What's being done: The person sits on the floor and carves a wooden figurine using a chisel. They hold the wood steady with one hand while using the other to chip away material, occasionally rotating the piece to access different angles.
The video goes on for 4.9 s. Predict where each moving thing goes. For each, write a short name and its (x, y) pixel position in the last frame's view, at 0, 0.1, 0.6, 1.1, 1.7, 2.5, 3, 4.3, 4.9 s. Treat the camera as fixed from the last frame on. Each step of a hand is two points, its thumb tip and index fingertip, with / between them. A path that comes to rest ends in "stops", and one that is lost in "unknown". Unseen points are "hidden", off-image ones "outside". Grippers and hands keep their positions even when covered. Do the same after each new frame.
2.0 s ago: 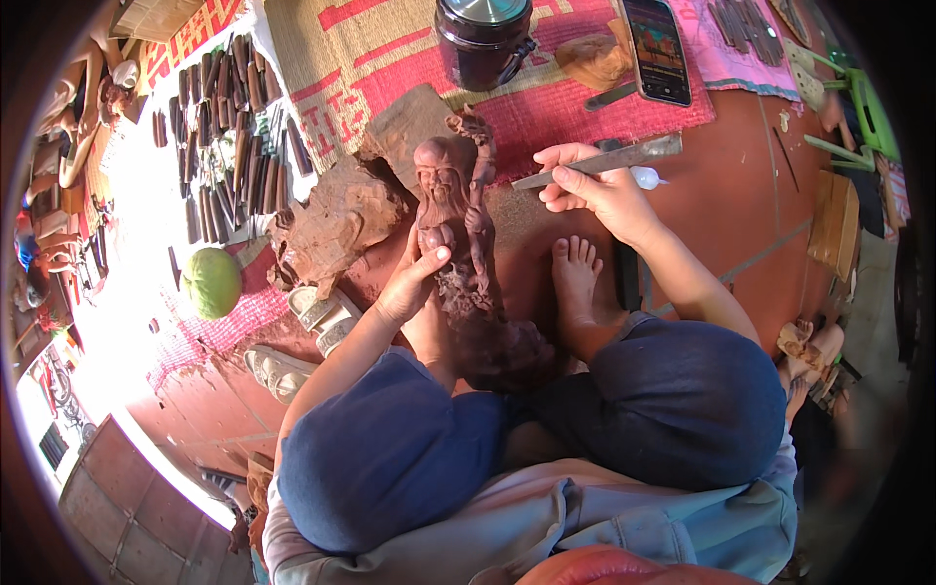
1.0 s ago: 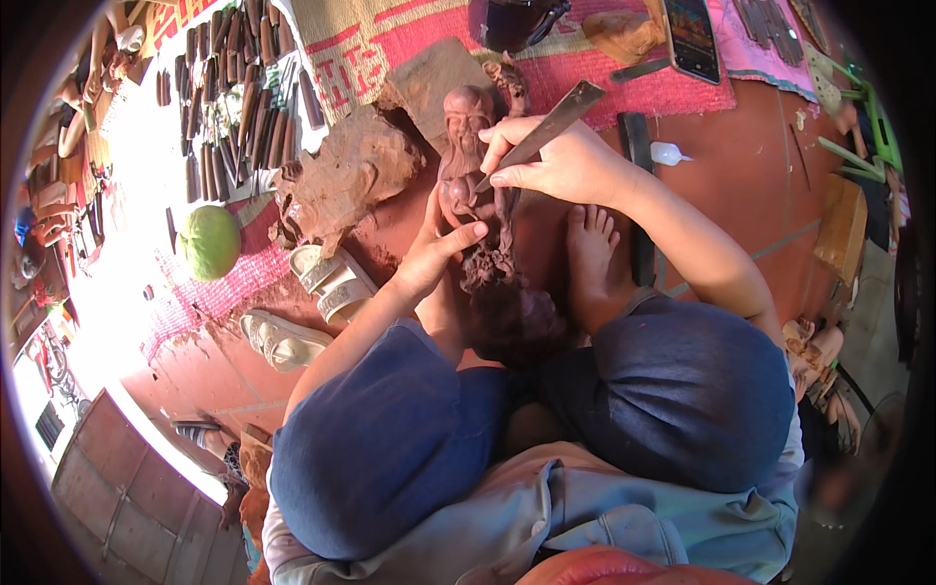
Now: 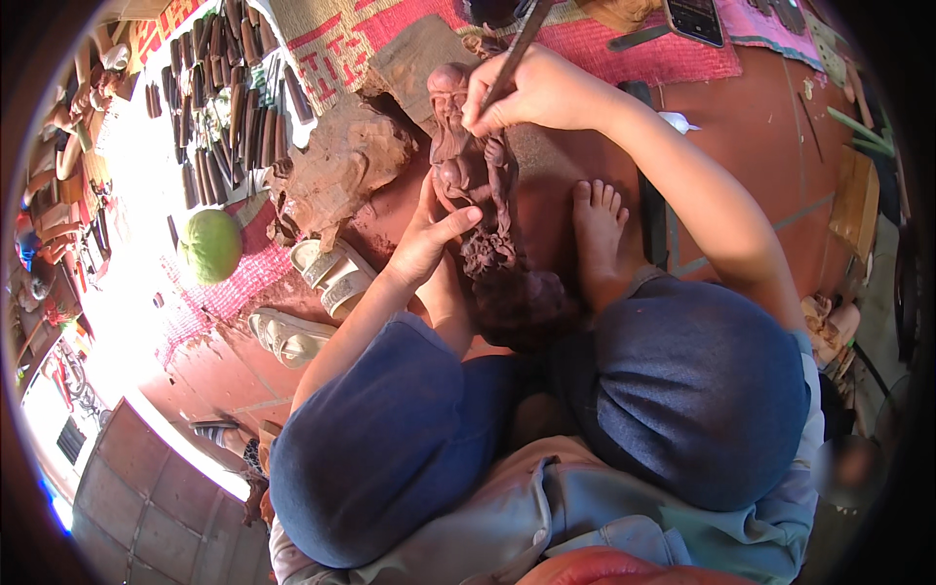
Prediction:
flat metal chisel: (512, 64) (512, 76) (555, 41) (566, 161) (576, 100) (574, 75) (564, 137) (527, 121) (607, 110)
left hand: (478, 211)/(450, 160) (478, 209)/(450, 159) (430, 180)/(413, 141) (516, 251)/(518, 228) (557, 241)/(601, 184) (570, 218)/(605, 132) (496, 194)/(501, 166) (509, 205)/(510, 186) (503, 181)/(507, 166)
right hand: (481, 134)/(471, 124) (483, 137)/(473, 127) (507, 71)/(494, 69) (534, 223)/(533, 215) (526, 104)/(516, 96) (521, 85)/(523, 84) (542, 168)/(530, 140) (754, 34)/(728, 20) (568, 120)/(540, 128)

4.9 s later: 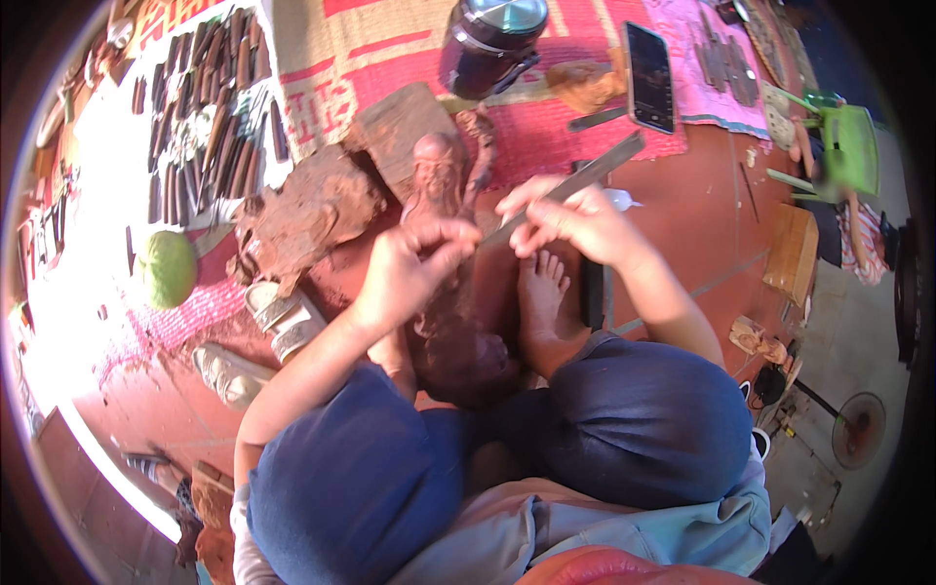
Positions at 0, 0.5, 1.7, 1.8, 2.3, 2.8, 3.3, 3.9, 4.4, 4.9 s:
flat metal chisel: (565, 192) (515, 165) (505, 103) (503, 116) (501, 88) (477, 83) (471, 95) (470, 86) (470, 84) (484, 87)
left hand: (463, 248)/(467, 235) (439, 238)/(399, 194) (445, 245)/(406, 200) (444, 245)/(406, 200) (440, 244)/(405, 202) (438, 244)/(404, 201) (416, 174)/(406, 152) (441, 158)/(435, 147) (448, 152)/(435, 143) (451, 156)/(434, 145)
right hand: (531, 199)/(503, 204) (485, 173)/(484, 165) (461, 150)/(460, 137) (460, 154)/(458, 138) (452, 145)/(456, 132) (449, 146)/(451, 134) (449, 151)/(447, 138) (444, 147)/(439, 131) (451, 139)/(449, 130) (455, 140)/(454, 132)

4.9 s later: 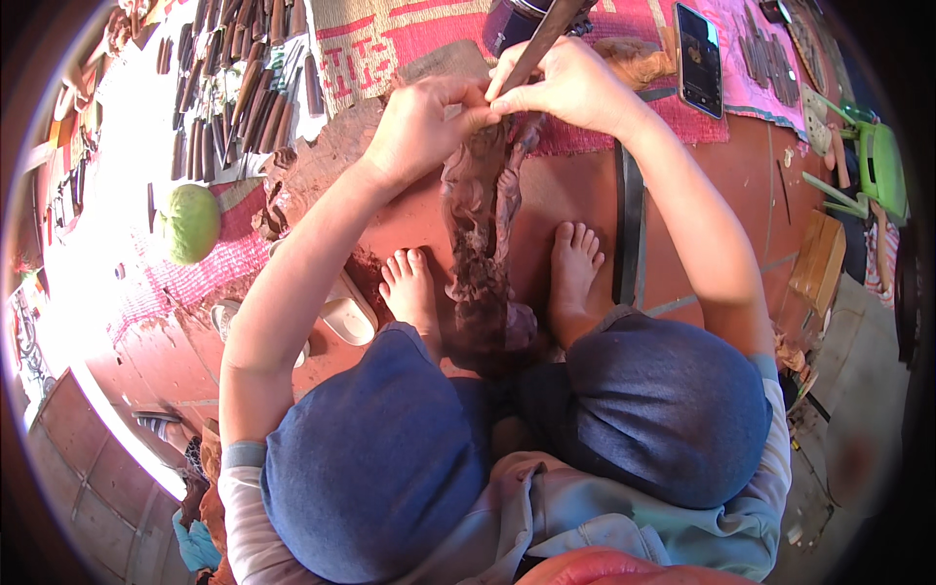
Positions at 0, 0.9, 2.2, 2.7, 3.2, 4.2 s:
flat metal chisel: (535, 50) (509, 38) (625, 134) (575, 194) (575, 204) (507, 45)
left hand: (497, 116)/(480, 104) (491, 100)/(473, 94) (454, 231)/(444, 194) (446, 235)/(483, 223) (467, 248)/(479, 219) (465, 243)/(490, 229)
right hand: (503, 100)/(502, 92) (489, 84)/(489, 74) (593, 127)/(554, 131) (542, 209)/(504, 216) (547, 213)/(509, 221) (484, 106)/(487, 93)

